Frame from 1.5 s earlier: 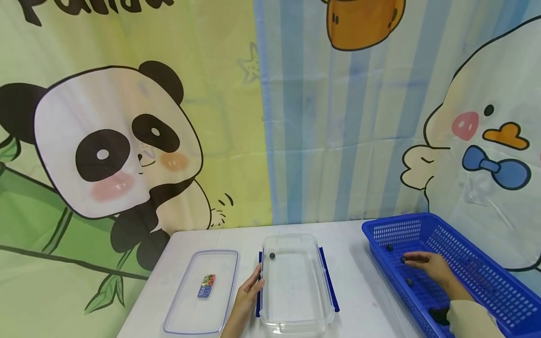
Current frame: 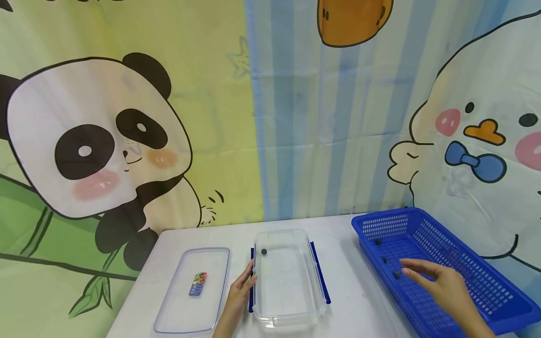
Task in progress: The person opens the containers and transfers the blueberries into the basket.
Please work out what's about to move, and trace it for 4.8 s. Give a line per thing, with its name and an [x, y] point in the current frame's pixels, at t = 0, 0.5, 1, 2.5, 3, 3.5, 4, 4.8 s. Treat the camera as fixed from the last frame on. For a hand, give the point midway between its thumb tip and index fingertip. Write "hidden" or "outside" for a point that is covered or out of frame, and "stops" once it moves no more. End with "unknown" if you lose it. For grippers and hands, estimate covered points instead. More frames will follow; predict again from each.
blue plastic basket: [438, 268] [438, 268] [438, 269] [401, 264] [398, 261] stops
right hand: [400, 267] [396, 292] [399, 295] [359, 284] [334, 268] [264, 237] [262, 250] [262, 256]

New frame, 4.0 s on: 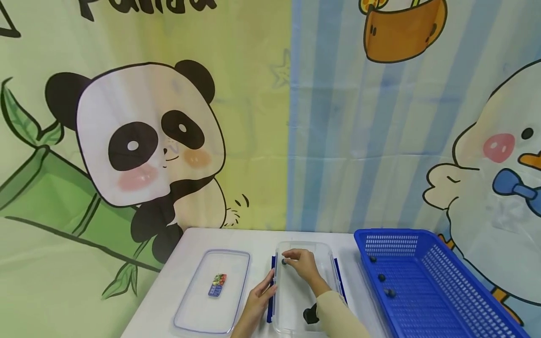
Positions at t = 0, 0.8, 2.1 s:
blueberry: [284, 262] [283, 263] [365, 239]
right hand: [282, 258] [281, 264] [356, 239]

